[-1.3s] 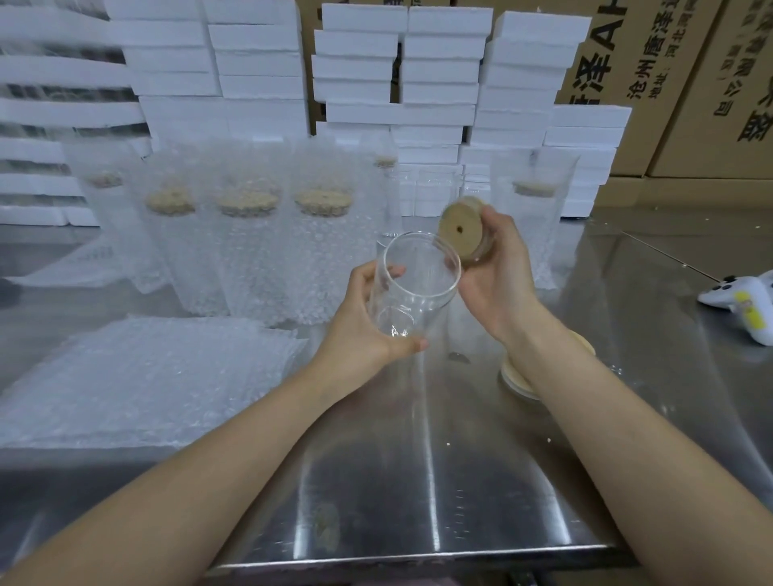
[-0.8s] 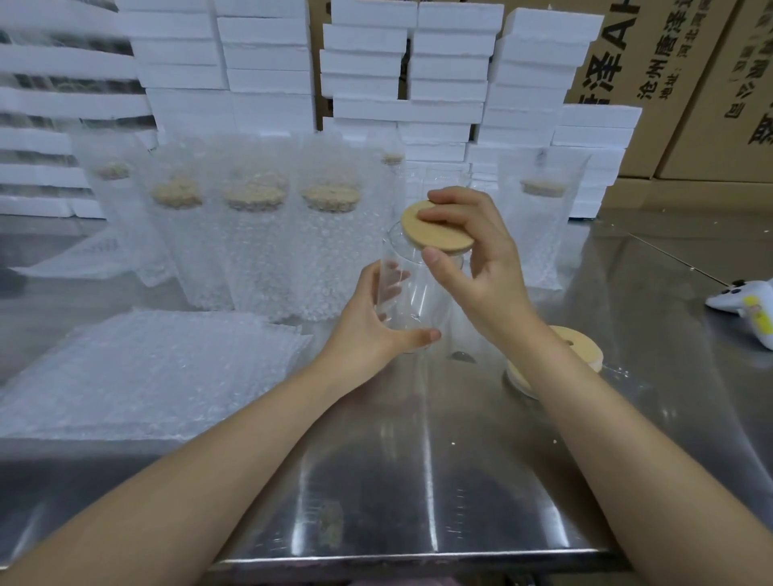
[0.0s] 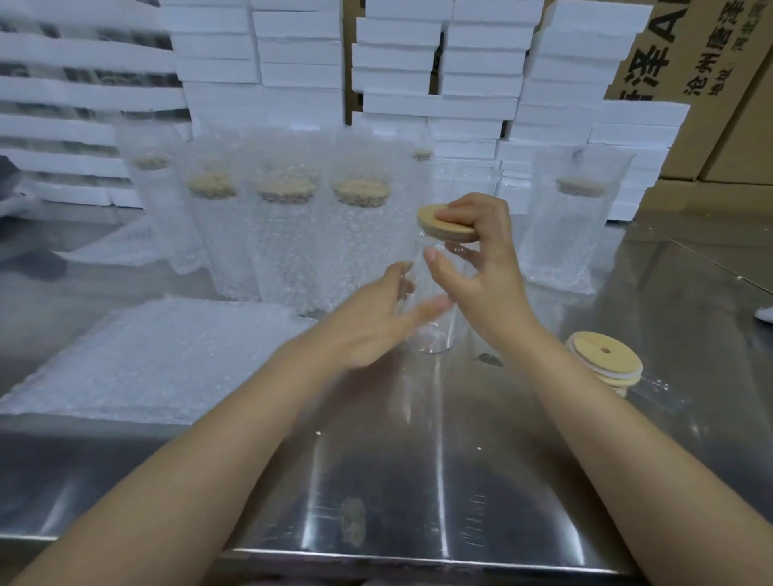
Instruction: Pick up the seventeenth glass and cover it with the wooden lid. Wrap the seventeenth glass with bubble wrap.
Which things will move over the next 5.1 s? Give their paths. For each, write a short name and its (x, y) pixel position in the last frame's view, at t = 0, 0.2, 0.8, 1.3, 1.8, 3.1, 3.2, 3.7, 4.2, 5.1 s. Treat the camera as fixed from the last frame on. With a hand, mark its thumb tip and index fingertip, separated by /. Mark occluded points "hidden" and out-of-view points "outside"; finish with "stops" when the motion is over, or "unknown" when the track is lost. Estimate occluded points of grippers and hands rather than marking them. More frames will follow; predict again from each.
clear drinking glass: (435, 296) (438, 290) (440, 289) (470, 278) (455, 268) (481, 253) (465, 262) (399, 282) (399, 246) (464, 274)
round wooden lid: (448, 224) (472, 220) (464, 221) (506, 211) (523, 236) (577, 229) (547, 237) (457, 274) (418, 205) (479, 211)
bubble wrap pouch: (163, 358) (163, 358) (251, 330) (321, 333) (341, 338) (447, 271) (442, 272) (389, 280) (415, 222) (473, 252)
stack of bubble wrap pouches: (163, 364) (163, 364) (251, 383) (275, 381) (275, 381) (275, 381) (275, 381) (275, 381) (275, 381) (196, 366)
left hand: (461, 295)/(421, 270) (357, 253)/(304, 285) (314, 263)/(281, 289) (369, 306)/(368, 298) (374, 268)/(384, 267) (450, 304)/(433, 216) (441, 318)/(429, 225) (425, 321)/(426, 226) (450, 266)/(372, 162) (328, 333)/(342, 309)
right hand: (426, 249)/(437, 215) (441, 249)/(469, 207) (431, 251)/(458, 207) (474, 220)/(515, 202) (496, 223)/(517, 237) (552, 200)/(560, 230) (522, 215)/(540, 242) (446, 250)/(455, 262) (545, 207)/(569, 196) (456, 248)/(488, 216)

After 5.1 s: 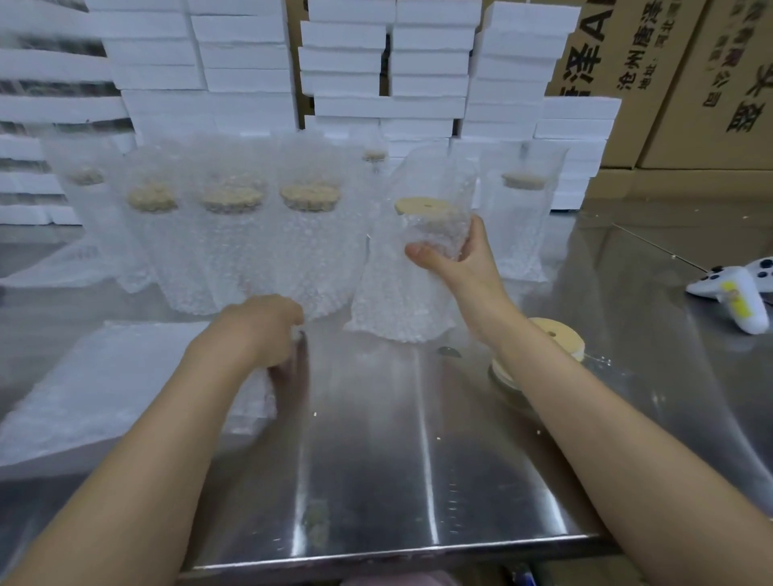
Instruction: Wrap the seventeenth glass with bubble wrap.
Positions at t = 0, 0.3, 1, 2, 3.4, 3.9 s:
clear drinking glass: (417, 272) (410, 278) (351, 242) (382, 269) (392, 291) (396, 296)
round wooden lid: (426, 210) (417, 214) (316, 172) (381, 202) (399, 218) (407, 226)
bubble wrap pouch: (414, 251) (409, 256) (348, 224) (382, 245) (392, 269) (396, 274)
left hand: (290, 340)/(304, 315) (398, 333)/(377, 275) (375, 259)/(341, 231) (391, 300)/(369, 248) (354, 230)/(360, 251) (337, 230)/(353, 244)
right hand: (406, 247)/(436, 215) (422, 230)/(429, 220) (396, 273)/(379, 290) (390, 255)/(403, 234) (411, 233)/(414, 222) (400, 253)/(396, 232)

